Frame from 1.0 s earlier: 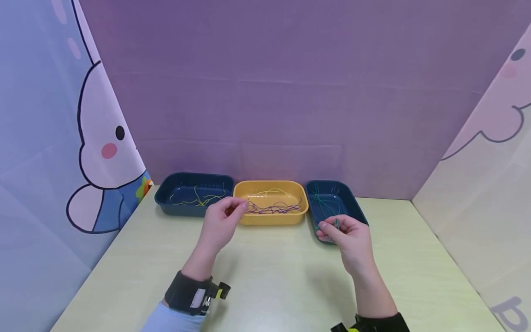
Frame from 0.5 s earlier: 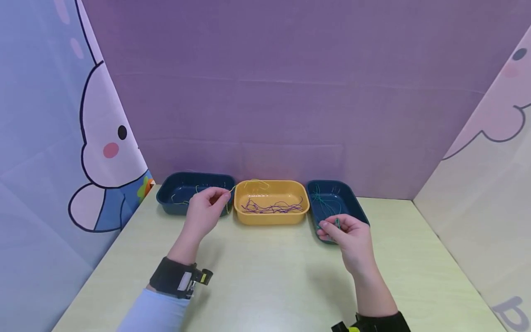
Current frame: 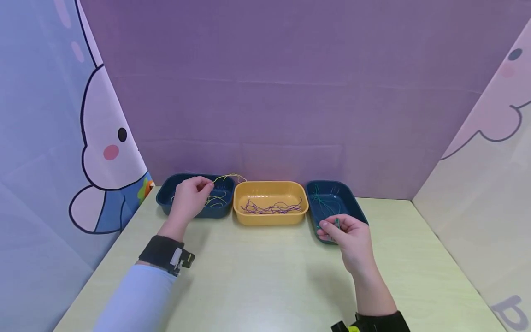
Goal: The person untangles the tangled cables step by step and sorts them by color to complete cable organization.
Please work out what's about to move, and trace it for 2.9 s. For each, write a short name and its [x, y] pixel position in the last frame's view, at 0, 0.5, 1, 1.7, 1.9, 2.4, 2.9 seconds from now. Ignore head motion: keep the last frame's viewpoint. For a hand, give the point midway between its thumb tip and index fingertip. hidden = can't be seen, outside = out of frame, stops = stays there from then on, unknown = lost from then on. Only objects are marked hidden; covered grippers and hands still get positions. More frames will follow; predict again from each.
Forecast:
thin yellow cable: [230, 175] [215, 182] [214, 185] [215, 191] stops
left hand: [214, 183] [203, 186] [201, 188] [215, 176] [223, 179] [232, 201] [232, 212]

